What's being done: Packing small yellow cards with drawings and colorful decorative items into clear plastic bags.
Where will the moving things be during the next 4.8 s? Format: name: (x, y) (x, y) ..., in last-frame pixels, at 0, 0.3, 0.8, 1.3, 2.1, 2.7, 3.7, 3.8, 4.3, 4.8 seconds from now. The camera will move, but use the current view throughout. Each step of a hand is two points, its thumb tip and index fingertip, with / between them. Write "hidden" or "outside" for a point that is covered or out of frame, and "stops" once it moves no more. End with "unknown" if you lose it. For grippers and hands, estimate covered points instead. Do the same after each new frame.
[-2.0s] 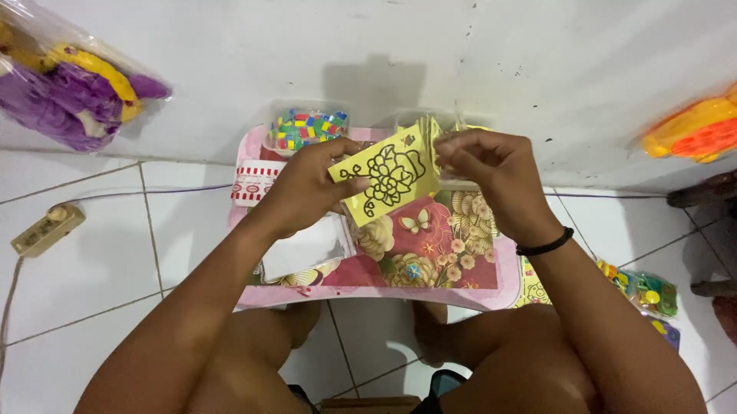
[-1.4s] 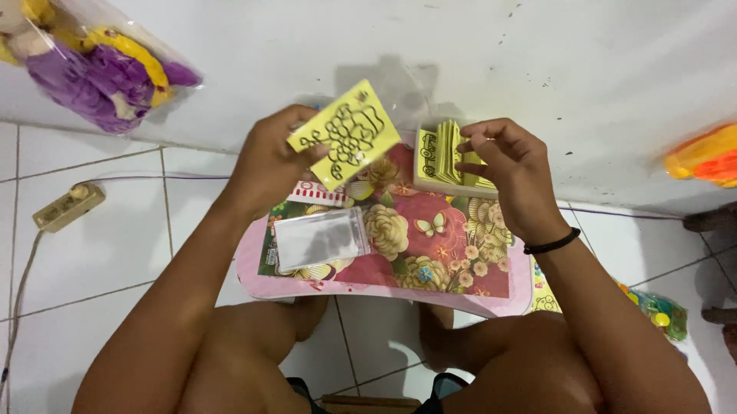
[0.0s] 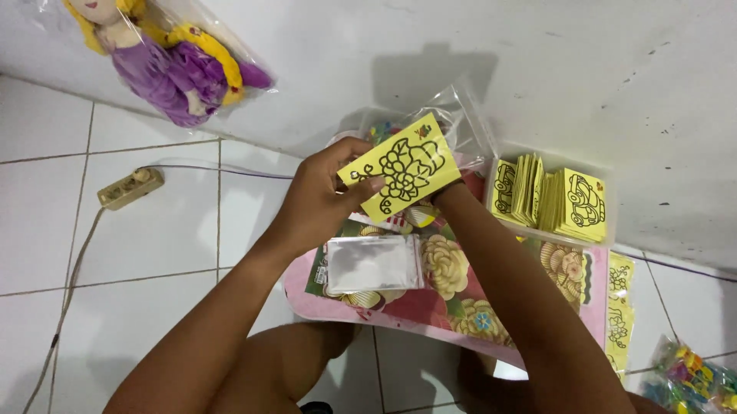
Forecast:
yellow card with flower drawing: (400, 167) (409, 178) (428, 199) (457, 232) (483, 260) (482, 270) (492, 281) (488, 279) (486, 281) (490, 287)
clear plastic bag: (417, 155) (426, 168) (449, 190) (483, 225) (510, 259) (509, 270) (518, 282) (514, 280) (516, 285) (520, 289)
strip of colorful mini paint pots: hidden hidden (501, 136) (587, 212) (585, 247) (578, 251) (520, 264) (512, 268) (507, 271) (506, 272)
left hand: (379, 181)/(382, 156) (385, 192)/(391, 161) (402, 214)/(412, 185) (425, 234)/(437, 197) (454, 257)/(467, 220) (456, 270)/(467, 236) (472, 277)/(484, 250) (481, 291)/(481, 246) (484, 272)/(493, 254) (477, 277)/(495, 238)
right hand: (411, 146)/(404, 144) (420, 134)/(413, 130) (513, 128)/(506, 120) (599, 207)/(583, 196) (573, 255)/(589, 231) (565, 252)/(589, 236) (513, 270)/(521, 253) (511, 264)/(519, 247) (507, 271)/(511, 272) (526, 283)/(546, 299)

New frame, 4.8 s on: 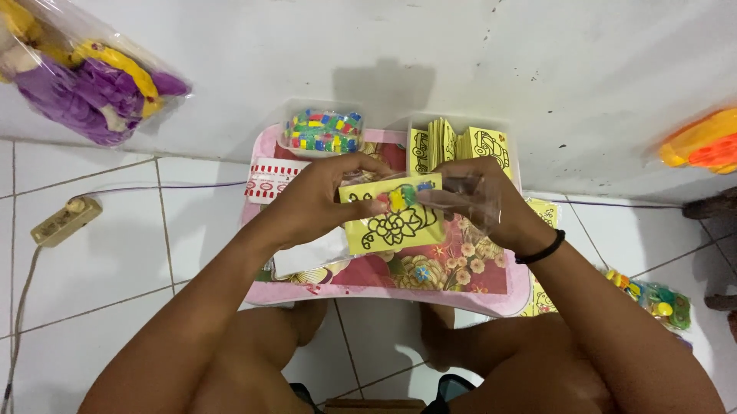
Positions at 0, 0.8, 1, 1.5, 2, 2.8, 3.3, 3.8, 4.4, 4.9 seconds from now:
yellow card with flower drawing: (393, 213) (394, 203) (395, 201) (395, 192) (400, 184) (399, 185) (403, 184) (391, 176) (346, 140) (351, 148)
clear plastic bag: (417, 208) (418, 202) (419, 199) (419, 191) (423, 185) (422, 185) (425, 187) (413, 176) (365, 136) (371, 145)
strip of colorful mini paint pots: (403, 197) (391, 186) (391, 183) (392, 174) (396, 165) (392, 175) (390, 166) (376, 155) (328, 120) (334, 128)
left hand: (376, 203)/(389, 171) (373, 193)/(380, 148) (372, 187)/(375, 149) (371, 192)/(374, 166) (375, 194)/(378, 161) (372, 184)/(375, 167) (376, 184)/(379, 174) (355, 169)/(361, 159) (315, 131)/(322, 128) (325, 136)/(332, 128)
right hand: (420, 202)/(442, 214) (418, 192)/(422, 199) (419, 194)/(427, 202) (418, 184)/(431, 203) (429, 167)/(433, 197) (419, 185)/(420, 183) (418, 188)/(403, 182) (424, 157)/(429, 161) (395, 196)/(399, 190) (373, 185)/(393, 186)

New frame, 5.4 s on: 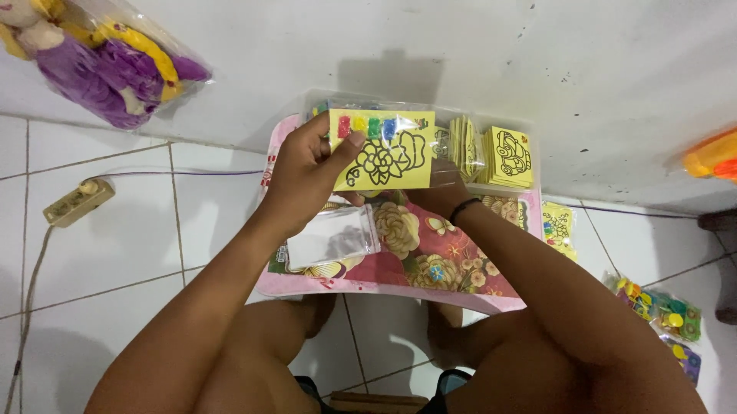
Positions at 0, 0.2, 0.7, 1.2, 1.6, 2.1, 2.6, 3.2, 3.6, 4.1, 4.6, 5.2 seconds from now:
yellow card with flower drawing: (381, 149) (383, 150) (375, 147) (376, 151) (403, 155) (432, 167) (434, 173) (432, 175) (435, 176) (438, 180) (434, 174) (430, 166)
clear plastic bag: (402, 147) (404, 148) (399, 145) (402, 148) (429, 154) (455, 165) (458, 168) (455, 169) (459, 173) (460, 175) (454, 170) (451, 163)
strip of colorful mini paint pots: (367, 128) (368, 128) (361, 127) (363, 129) (388, 133) (416, 158) (416, 165) (417, 166) (421, 164) (426, 160) (421, 156) (415, 150)
small thin brush stick: hidden hidden hidden (491, 142) (490, 159) hidden hidden hidden hidden hidden hidden hidden
left hand: (361, 136)/(361, 127) (362, 138)/(362, 126) (356, 134)/(358, 127) (358, 138)/(360, 130) (371, 143)/(376, 136) (412, 167)/(409, 152) (413, 181)/(412, 160) (415, 180)/(410, 161) (417, 181)/(412, 161) (420, 182)/(415, 162) (418, 181)/(413, 157) (413, 173)/(408, 149)
right hand: (397, 173)/(414, 183) (401, 168)/(419, 185) (440, 149)/(436, 127) (516, 134)/(513, 137) (505, 157)/(499, 152) (491, 167)/(492, 155) (499, 147)/(502, 144) (474, 166)/(480, 157) (487, 156)/(490, 147) (487, 155)/(490, 149) (469, 180)/(471, 165) (571, 121)/(472, 152)

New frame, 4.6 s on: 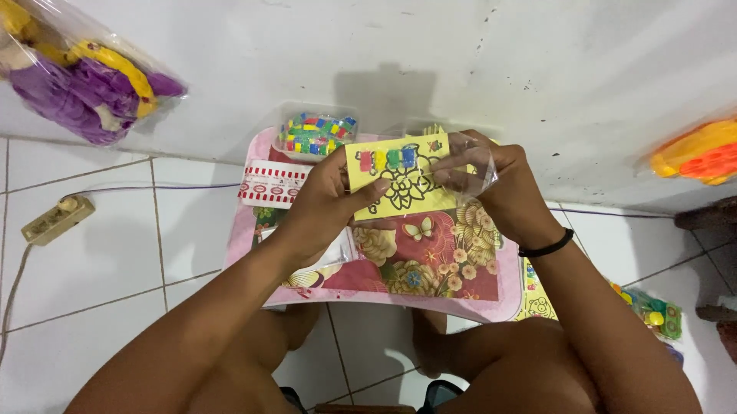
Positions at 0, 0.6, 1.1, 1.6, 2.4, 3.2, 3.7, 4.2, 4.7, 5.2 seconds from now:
yellow card with flower drawing: (401, 176) (396, 168) (394, 169) (387, 168) (415, 173) (401, 211) (400, 206) (403, 201) (398, 196) (397, 196)
clear plastic bag: (419, 171) (416, 165) (415, 166) (407, 165) (427, 155) (402, 193) (401, 191) (403, 187) (399, 176) (397, 189)
strip of colorful mini paint pots: (387, 159) (381, 153) (380, 154) (371, 154) (397, 186) (393, 226) (389, 222) (391, 216) (386, 211) (385, 210)
left hand: (384, 183)/(381, 160) (379, 176)/(376, 153) (379, 174)/(373, 154) (368, 172)/(364, 151) (384, 171)/(362, 143) (377, 184)/(372, 143) (371, 172)/(364, 138) (370, 171)/(365, 138) (360, 161)/(358, 147) (365, 162)/(375, 152)
right hand: (435, 181)/(435, 166) (523, 120)/(436, 153) (511, 127)/(421, 162) (522, 116)/(428, 160) (438, 175)/(436, 165) (436, 177)/(433, 182) (443, 168)/(432, 175) (444, 166)/(433, 171) (437, 180)/(452, 119) (437, 180)/(426, 150)

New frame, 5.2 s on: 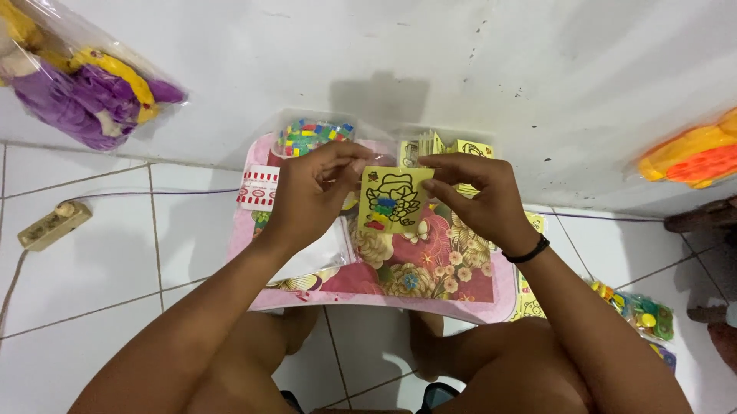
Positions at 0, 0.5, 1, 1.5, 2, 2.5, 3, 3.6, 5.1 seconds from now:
yellow card with flower drawing: (393, 199) (395, 189) (395, 201) (398, 210) (394, 215) (382, 208) (375, 206) (381, 213) (526, 175)
clear plastic bag: (393, 192) (395, 189) (395, 201) (398, 210) (394, 215) (382, 208) (375, 206) (381, 213) (526, 175)
strip of colorful mini paint pots: (381, 213) (387, 197) (384, 214) (387, 226) (385, 232) (375, 223) (367, 221) (376, 226) (530, 197)
left hand: (361, 166)/(371, 156) (359, 176)/(372, 166) (360, 176)/(372, 167) (353, 161)/(352, 140) (373, 188)/(387, 159) (362, 175)/(370, 150) (359, 176)/(369, 152) (361, 196)/(363, 172) (423, 199)/(438, 139)
right hand: (431, 183)/(421, 154) (429, 178)/(423, 165) (427, 181)/(422, 165) (428, 178)/(429, 136) (424, 186)/(421, 146) (420, 205)/(408, 160) (414, 205)/(400, 179) (415, 208)/(411, 195) (512, 166)/(510, 164)

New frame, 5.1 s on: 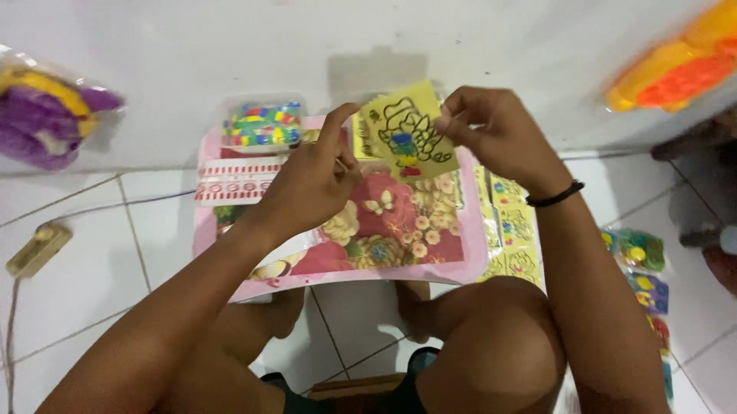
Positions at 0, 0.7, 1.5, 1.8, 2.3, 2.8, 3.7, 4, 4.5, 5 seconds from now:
yellow card with flower drawing: (410, 132) (599, 181) (533, 254) (529, 257) (529, 257) (529, 257) hidden hidden hidden hidden
clear plastic bag: (410, 132) (599, 181) (533, 254) (529, 257) (529, 257) (529, 257) hidden hidden hidden hidden
strip of colorful mini paint pots: (405, 155) (604, 189) (532, 260) (528, 261) (528, 261) hidden hidden hidden hidden hidden
left hand: (352, 174)/(356, 109) (498, 218)/(519, 158) (499, 213)/(510, 170) (496, 209)/(507, 170) (479, 198)/(501, 157) (378, 216)/(383, 188) (308, 235)/(319, 217) (311, 233)/(325, 211) (304, 230)/(327, 219) (308, 234)/(322, 217)
right hand: (440, 125)/(440, 123) (577, 187)/(579, 191) (538, 258)/(537, 260) (535, 255)/(541, 251) (541, 200)/(535, 196) (417, 163)/(423, 166) (336, 231)/(332, 210) (334, 230)/(331, 211) (333, 228)/(331, 210) (341, 218)/(334, 207)

